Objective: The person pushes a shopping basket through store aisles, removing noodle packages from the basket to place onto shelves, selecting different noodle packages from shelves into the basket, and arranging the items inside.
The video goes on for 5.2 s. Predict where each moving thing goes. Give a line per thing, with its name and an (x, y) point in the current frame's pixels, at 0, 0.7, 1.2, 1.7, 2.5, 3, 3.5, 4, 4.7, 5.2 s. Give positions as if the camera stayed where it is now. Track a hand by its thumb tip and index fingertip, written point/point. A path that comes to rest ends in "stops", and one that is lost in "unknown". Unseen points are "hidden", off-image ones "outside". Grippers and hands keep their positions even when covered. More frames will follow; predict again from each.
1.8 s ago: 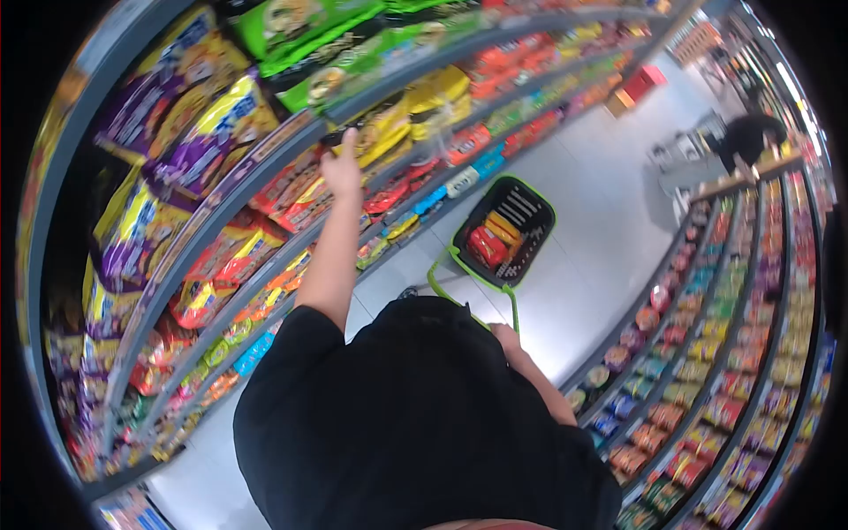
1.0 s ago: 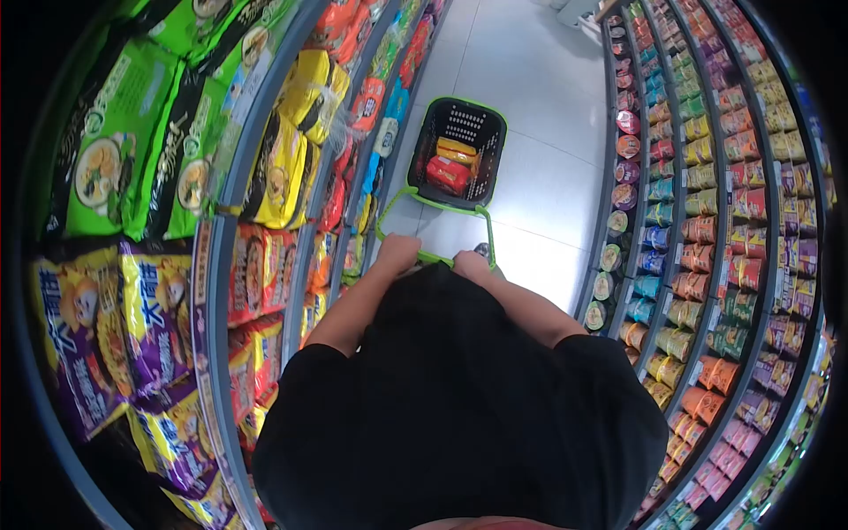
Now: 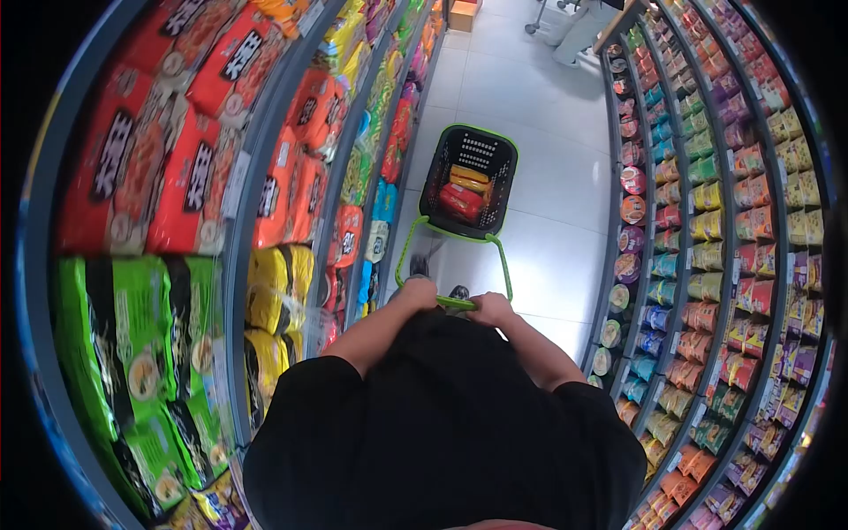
black shopping basket with green handle: (468, 182) (477, 102) (489, 64) (484, 44) (483, 62) (488, 69) stops
red instant noodle multipack: (460, 200) (460, 200) (460, 200) (460, 200) (475, 138) (483, 91) outside outside outside outside
left hand: (436, 302)/(429, 295) (466, 186)/(455, 184) (474, 114)/(463, 118) (480, 71)/(469, 76) (480, 52)/(480, 60) (463, 30)/(448, 29) outside outside outside outside
right hand: (470, 314)/(475, 309) (498, 189)/(507, 192) (509, 112)/(508, 117) (497, 61)/(495, 75) (487, 111)/(493, 118) (492, 55)/(495, 58) outside outside unknown

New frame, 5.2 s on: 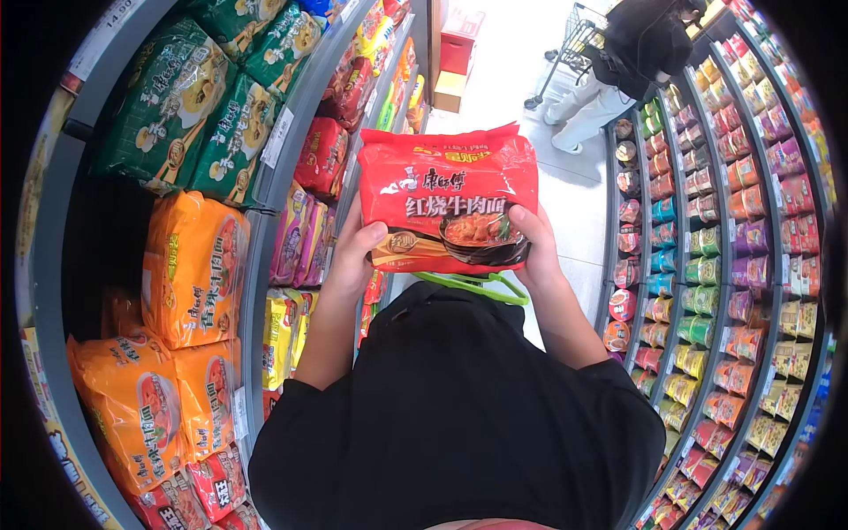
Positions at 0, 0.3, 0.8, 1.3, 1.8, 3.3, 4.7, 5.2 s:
black shopping basket with green handle: (466, 282) (466, 282) (466, 282) (466, 282) (466, 282) (466, 282) (482, 212) (488, 203)
red instant noodle multipack: (448, 199) (449, 202) (478, 201) (501, 232) (512, 190) (327, 157) stops
left hand: (378, 226)/(384, 181) (381, 231)/(386, 183) (564, 329)/(561, 305) (550, 325)/(567, 298) (500, 266)/(495, 202) (344, 163)/(308, 172) (472, 281)/(453, 277) (468, 297)/(451, 287)
right hand: (514, 210)/(501, 175) (514, 216)/(502, 181) (516, 179)/(472, 164) (490, 201)/(443, 195) (524, 182)/(496, 167) (314, 123)/(315, 108) (496, 289)/(500, 279) (492, 303)/(496, 298)

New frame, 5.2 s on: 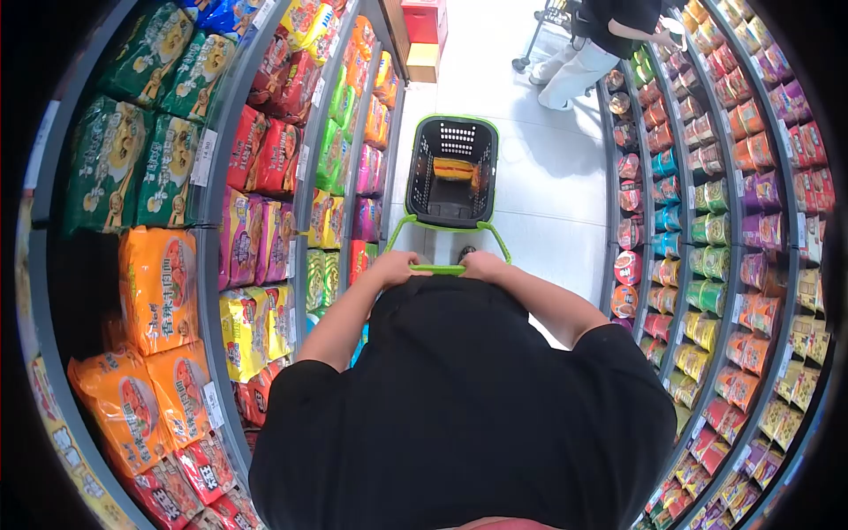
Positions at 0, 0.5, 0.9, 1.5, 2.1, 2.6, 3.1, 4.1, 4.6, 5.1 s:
black shopping basket with green handle: (452, 172) (441, 189) (411, 248) (421, 368) (433, 466) (419, 528) outside outside outside outside
left hand: (429, 276)/(415, 267) (416, 299)/(409, 287) (399, 349)/(398, 340) (416, 434)/(413, 427) (412, 480)/(411, 474) outside/(408, 526) outside outside outside outside
right hand: (458, 280)/(465, 273) (448, 305)/(452, 296) (442, 348)/(443, 345) (452, 428)/(458, 424) (439, 492)/(445, 483) outside/(437, 526) outside outside outside outside

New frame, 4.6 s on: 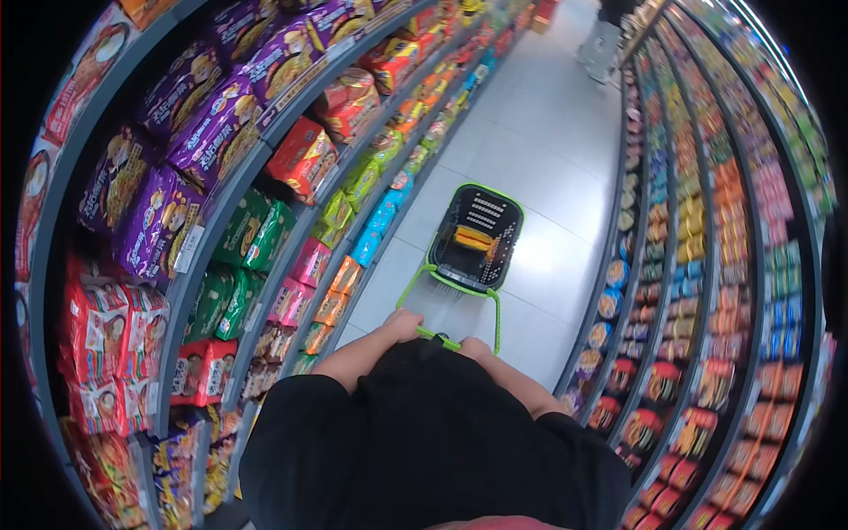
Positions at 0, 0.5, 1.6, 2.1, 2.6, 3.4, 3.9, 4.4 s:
black shopping basket with green handle: (474, 238) (431, 299) (344, 453) (327, 478) (307, 508) outside outside outside
left hand: (421, 334)/(418, 327) (359, 393)/(357, 384) (311, 497)/(310, 491) (292, 518)/(293, 512) outside outside outside outside
right hand: (452, 352)/(461, 350) (395, 405)/(402, 405) (334, 514)/(345, 510) (318, 529)/(327, 525) outside outside outside outside

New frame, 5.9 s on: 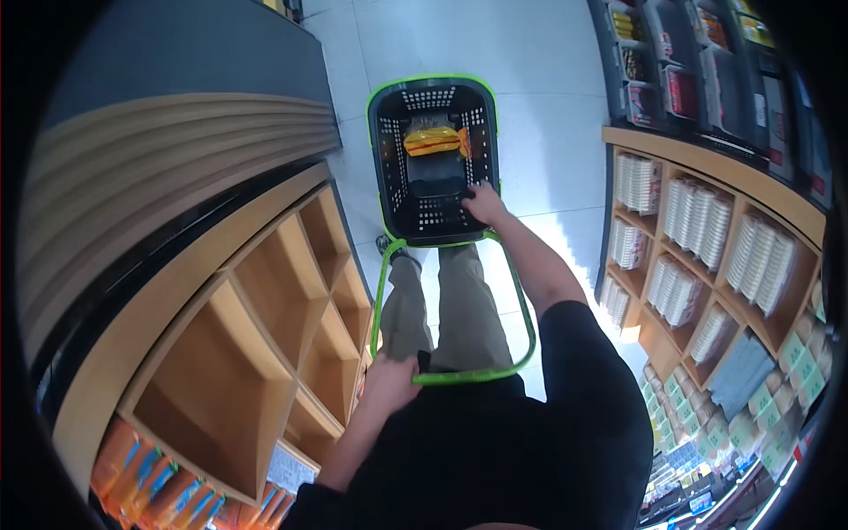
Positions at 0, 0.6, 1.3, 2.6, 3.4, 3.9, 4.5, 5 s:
black shopping basket with green handle: (435, 160) (431, 148) (375, 341) (410, 477) outside stops
orange and blue sausage packet: (465, 142) (459, 136) (431, 349) (373, 520) (384, 509) (368, 509) (362, 504) (364, 501)
left hand: (420, 379)/(411, 374) (427, 378)/(420, 374) (400, 411)/(395, 402) (411, 445)/(409, 435) (363, 524)/(373, 511) outside/(372, 524) stops
right hand: (464, 203)/(469, 188) (457, 153)/(464, 152) (441, 355)/(440, 347) outside outside outside stops

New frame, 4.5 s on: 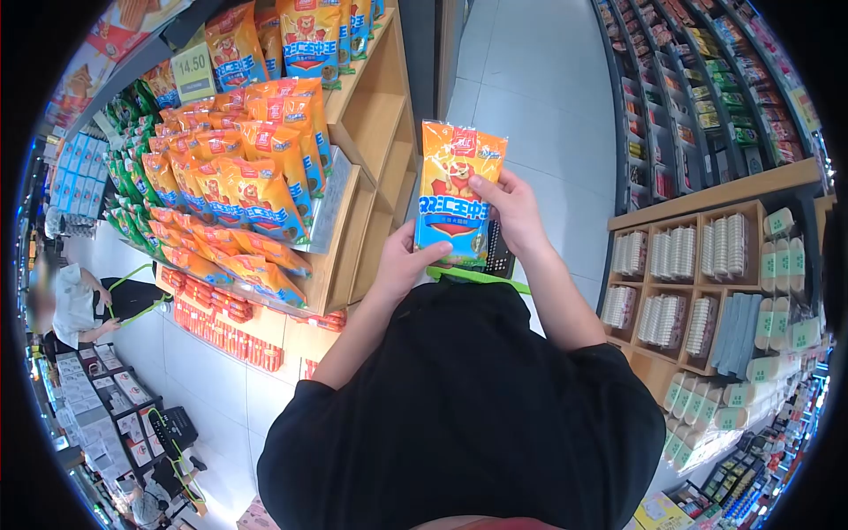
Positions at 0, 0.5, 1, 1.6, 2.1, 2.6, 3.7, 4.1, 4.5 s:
black shopping basket with green handle: (493, 249) (493, 249) (493, 249) (493, 249) (493, 249) (493, 249) (493, 249) (493, 249) (477, 217)
orange and blue sausage packet: (460, 192) (461, 194) (461, 185) (491, 181) (459, 131) (345, 46) (291, 63) hidden hidden
left hand: (448, 245)/(446, 224) (450, 246)/(447, 225) (457, 244)/(446, 216) (508, 273)/(525, 262) (412, 198)/(388, 165) (385, 255)/(391, 249) (416, 260)/(419, 261) (403, 315)/(400, 318) (411, 335)/(409, 341)
right hand: (474, 178)/(469, 172) (477, 180)/(471, 174) (486, 169)/(470, 167) (505, 161)/(457, 174) (465, 147)/(467, 128) (327, 66)/(343, 47) (479, 123)/(479, 120) (523, 238)/(530, 233) (492, 177)/(492, 168)

